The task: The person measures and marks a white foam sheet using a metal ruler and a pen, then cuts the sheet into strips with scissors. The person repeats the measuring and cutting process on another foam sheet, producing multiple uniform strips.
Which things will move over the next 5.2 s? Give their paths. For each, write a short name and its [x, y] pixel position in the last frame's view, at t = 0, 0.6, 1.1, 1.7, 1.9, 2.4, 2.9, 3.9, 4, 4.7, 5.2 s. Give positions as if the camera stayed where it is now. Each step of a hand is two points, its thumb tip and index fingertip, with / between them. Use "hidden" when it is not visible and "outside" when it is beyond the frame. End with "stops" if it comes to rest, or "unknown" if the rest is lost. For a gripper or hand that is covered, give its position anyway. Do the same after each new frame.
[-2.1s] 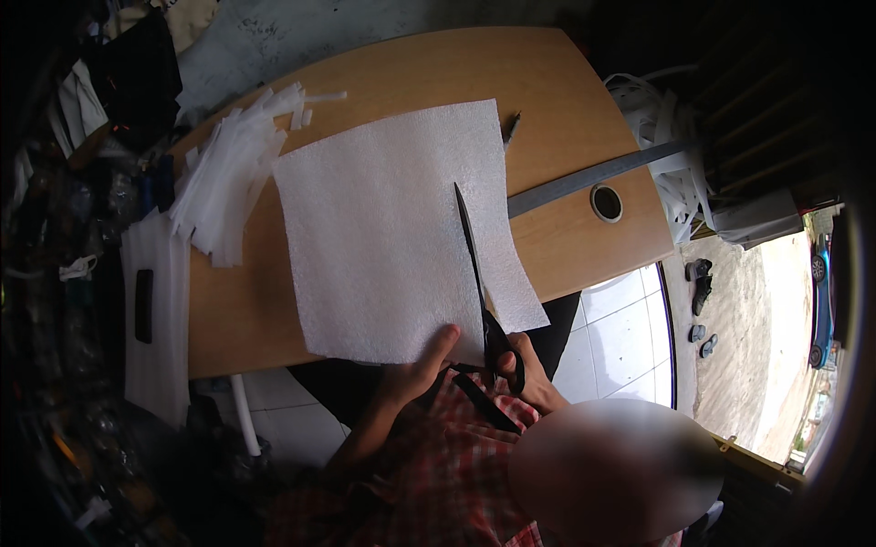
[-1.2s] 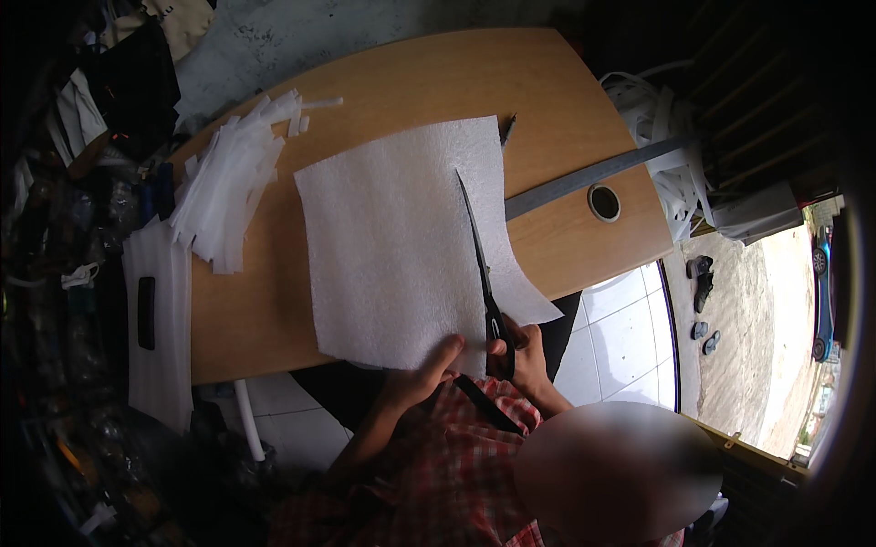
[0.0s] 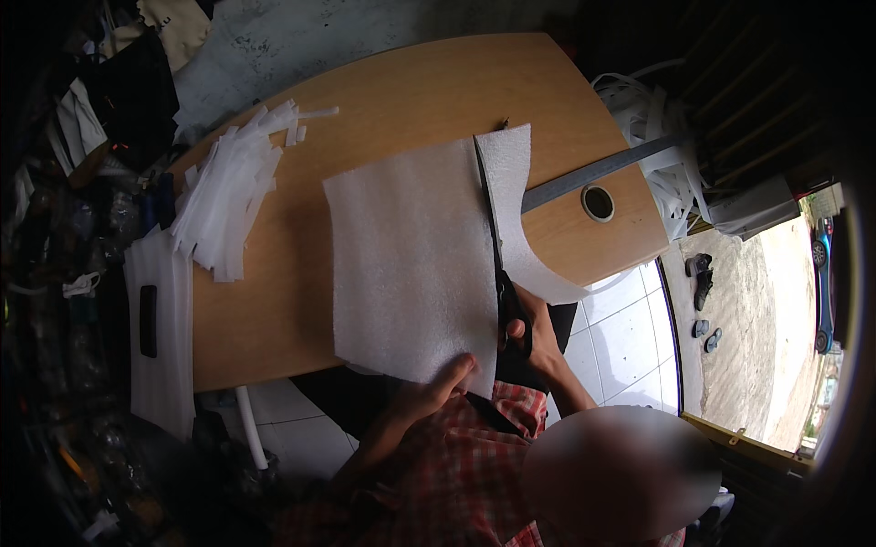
black scissors: [498, 267] [498, 269] [451, 319] [451, 338] [451, 338] [454, 326] [457, 322] [468, 320] [465, 318] [472, 309] [471, 299]
white foam sheet: [415, 263] [410, 268] [296, 260] [322, 237] [325, 233] [344, 230] [363, 240] [379, 259] [377, 257] [388, 266] [389, 268]
left hand: [458, 393]/[468, 361] [460, 378]/[454, 351] [378, 297]/[389, 313] [408, 274]/[413, 279] [411, 275]/[415, 276] [425, 275]/[424, 285] [435, 294]/[435, 300] [457, 335]/[454, 329] [454, 334]/[452, 329] [468, 354]/[462, 337] [465, 356]/[460, 346]
right hand: [518, 329]/[499, 315] [521, 321]/[496, 309] [483, 394]/[472, 370] [469, 412]/[477, 389] [466, 412]/[476, 390] [470, 402]/[479, 385] [471, 397]/[477, 382] [483, 382]/[483, 377] [480, 382]/[485, 376] [491, 369]/[485, 365] [488, 354]/[486, 355]

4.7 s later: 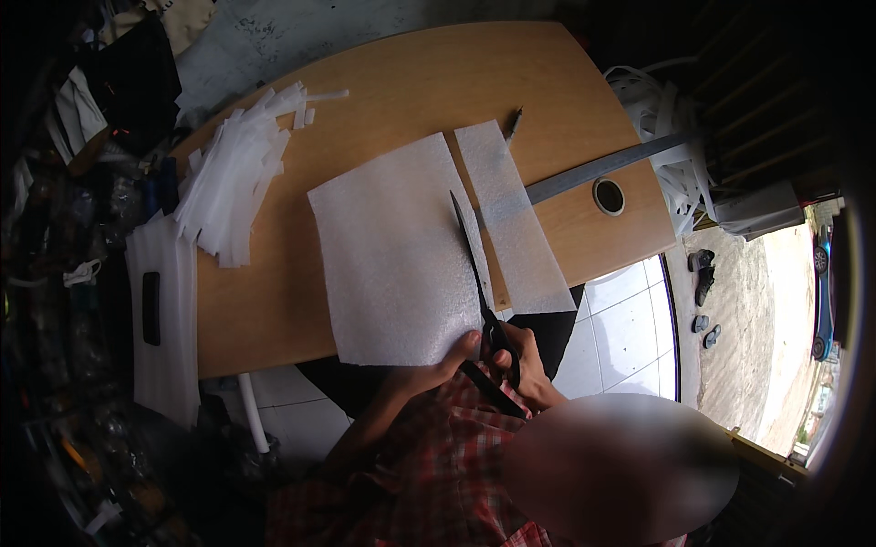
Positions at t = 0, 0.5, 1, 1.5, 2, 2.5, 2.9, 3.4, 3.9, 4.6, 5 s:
black scissors: [482, 298] [481, 288] [482, 271] [491, 270] [479, 262] [464, 254] [455, 259] [446, 320] [438, 322] [445, 312] [446, 312]
white foam sheet: [398, 253] [399, 255] [395, 239] [406, 244] [392, 251] [384, 260] [323, 271] [262, 220] [320, 203] [349, 209] [353, 216]
left hand: [477, 342]/[471, 325] [473, 344]/[468, 334] [437, 318]/[439, 319] [451, 336]/[447, 328] [447, 340]/[444, 333] [430, 345]/[426, 339] [373, 336]/[380, 333] [344, 252]/[343, 255] [388, 246]/[373, 238] [415, 261]/[401, 251] [424, 277]/[417, 268]
right hand: [501, 359]/[493, 354] [498, 344]/[494, 344] [487, 340]/[497, 337] [494, 333]/[492, 327] [480, 318]/[483, 319] [468, 309]/[471, 313] [454, 312]/[462, 314] [465, 409]/[460, 373] [451, 412]/[459, 377] [462, 401]/[471, 374] [454, 396]/[472, 374]

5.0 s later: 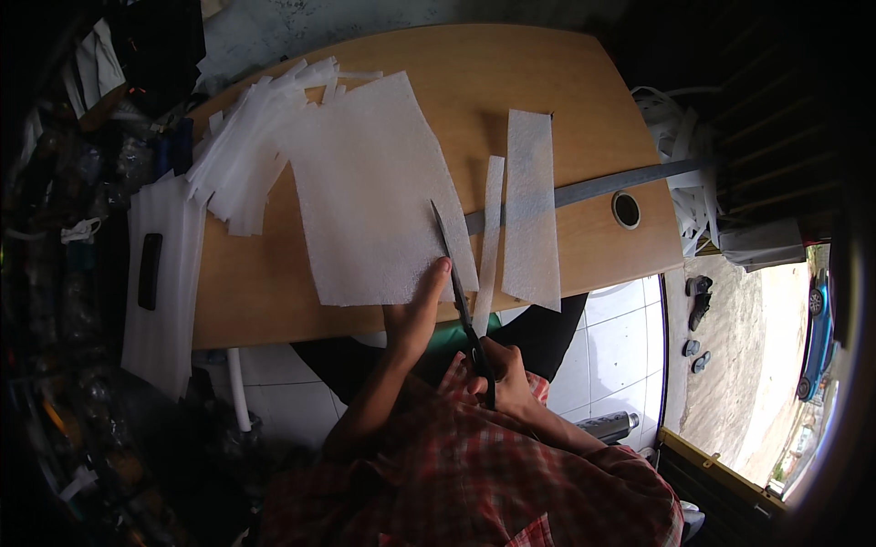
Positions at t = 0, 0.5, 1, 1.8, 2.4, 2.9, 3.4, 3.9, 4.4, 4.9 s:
black scissors: [461, 304] [466, 299] [460, 293] [474, 272] [472, 261] [472, 250] [488, 240] [469, 218] [450, 304] [451, 296]
white foam sheet: [379, 196] [389, 210] [379, 206] [396, 217] [393, 222] [393, 229] [408, 244] [341, 216] [287, 166] [333, 158]
left hand: [445, 265]/[436, 256] [455, 293]/[447, 281] [419, 285]/[411, 280] [443, 311]/[429, 294] [441, 321]/[427, 299] [436, 328]/[427, 311] [436, 337]/[432, 320] [375, 286]/[381, 287] [373, 213]/[367, 214] [408, 224]/[388, 218]
right hand: [464, 388]/[478, 368] [463, 380]/[476, 364] [468, 375]/[474, 351] [472, 356]/[479, 338] [472, 349]/[480, 330] [483, 343]/[480, 324] [493, 330]/[488, 315] [470, 291]/[472, 282] [457, 396]/[468, 361] [453, 388]/[468, 357]

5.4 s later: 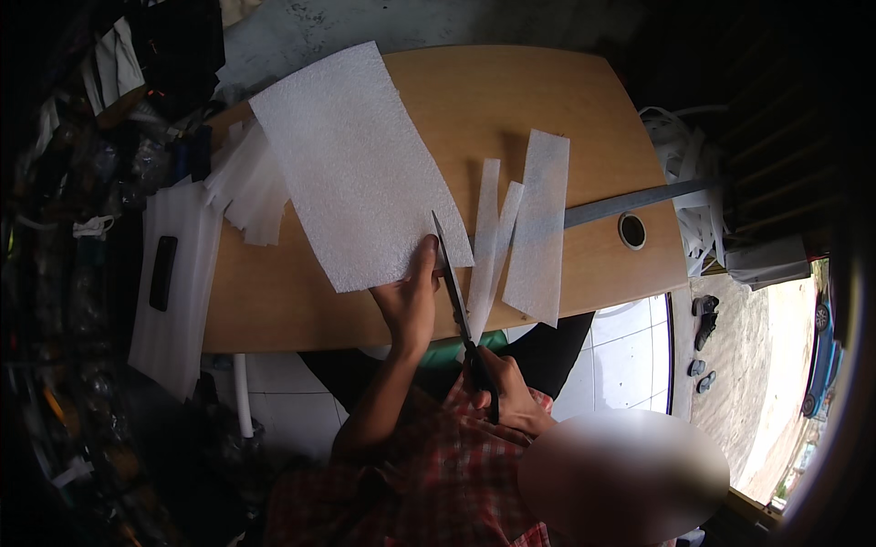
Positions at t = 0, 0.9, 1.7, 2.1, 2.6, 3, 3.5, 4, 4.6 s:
black scissors: [461, 315] [472, 305] [482, 297] [486, 290] [495, 282] [499, 276] [502, 269] [511, 263] [521, 248]
white foam sheet: [359, 174] [403, 185] [420, 200] [427, 213] [436, 223] [444, 229] [444, 242] [455, 244] [456, 256]
left hand: [428, 240]/[404, 231] [441, 254]/[430, 253] [457, 282]/[452, 274] [464, 300]/[459, 290] [472, 317]/[465, 303] [474, 323]/[466, 307] [475, 338]/[463, 319] [473, 340]/[468, 320] [469, 342]/[462, 319]
right hand: [458, 402]/[475, 374] [469, 396]/[480, 368] [468, 382]/[482, 364] [474, 372]/[488, 357] [487, 365]/[494, 350] [493, 355]/[499, 346] [499, 345]/[499, 342] [503, 340]/[506, 336] [502, 318]/[512, 324]

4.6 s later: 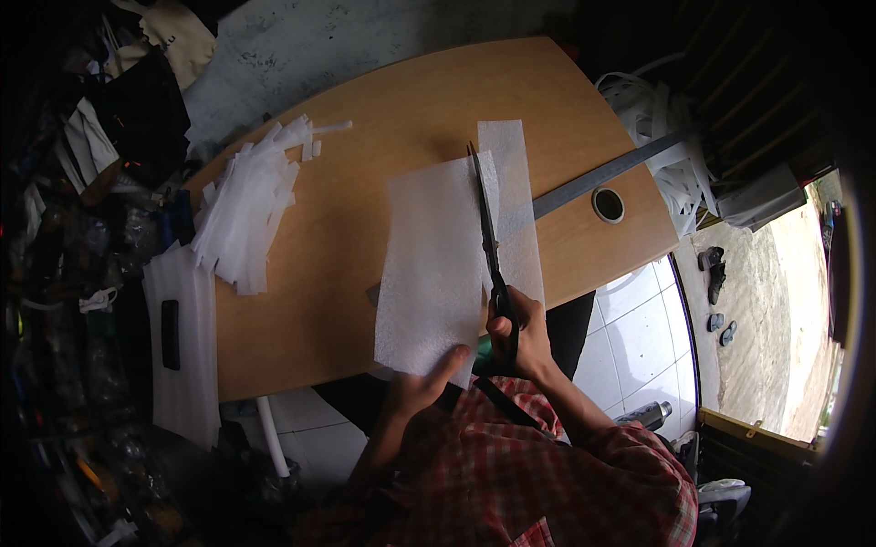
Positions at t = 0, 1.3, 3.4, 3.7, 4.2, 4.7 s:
black scissors: [491, 250] [444, 320] [456, 314] [461, 307] [466, 296] [448, 318]
white foam sheet: [431, 271] [317, 211] [391, 208] [394, 212] [404, 221] [384, 249]
left hand: [460, 352]/[450, 330] [397, 255]/[397, 258] [434, 288]/[431, 287] [445, 299]/[443, 300] [417, 310]/[428, 309] [383, 261]/[379, 258]
right hand: [482, 323]/[500, 326] [460, 402]/[466, 369] [459, 393]/[478, 370] [459, 391]/[479, 368] [464, 382]/[482, 357] [450, 404]/[470, 370]

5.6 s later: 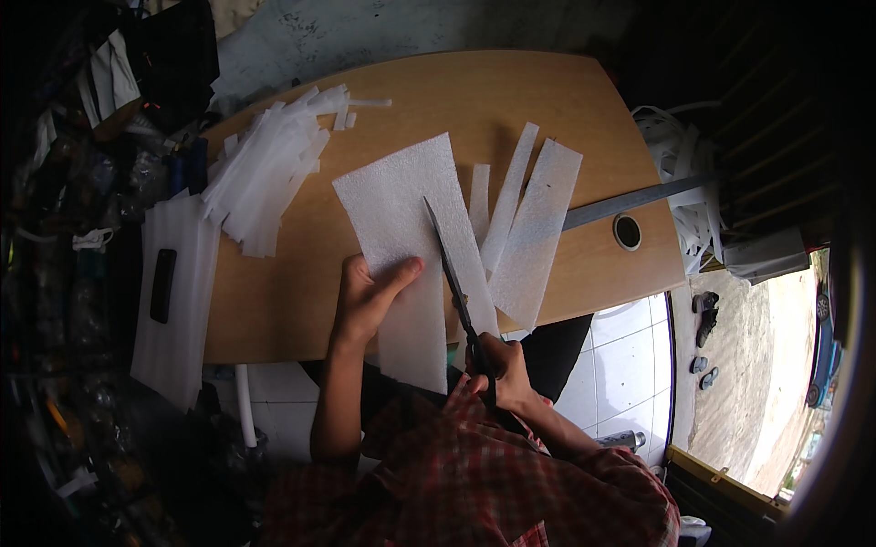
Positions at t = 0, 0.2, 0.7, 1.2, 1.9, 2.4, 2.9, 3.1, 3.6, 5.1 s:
black scissors: [460, 301] [456, 298] [457, 294] [453, 257] [464, 287] [451, 327] [451, 322] [456, 315] [456, 310] [462, 309]
white foam sheet: [407, 253] [401, 254] [405, 269] [400, 271] [314, 192] [351, 175] [364, 175] [382, 182] [394, 191] [417, 214]
left hand: [416, 261]/[414, 265] [414, 263]/[409, 270] [420, 276]/[413, 285] [415, 268]/[412, 269] [303, 191]/[293, 177] [341, 169]/[328, 163] [356, 170]/[345, 168] [376, 179]/[364, 174] [387, 191]/[376, 176] [413, 214]/[414, 195]
right hand: [460, 389]/[476, 365] [460, 385]/[474, 364] [462, 379]/[472, 361] [445, 342]/[471, 323] [487, 375]/[477, 342] [457, 409]/[472, 376] [473, 411]/[482, 384] [470, 409]/[480, 379] [459, 401]/[473, 371] [475, 398]/[482, 365]

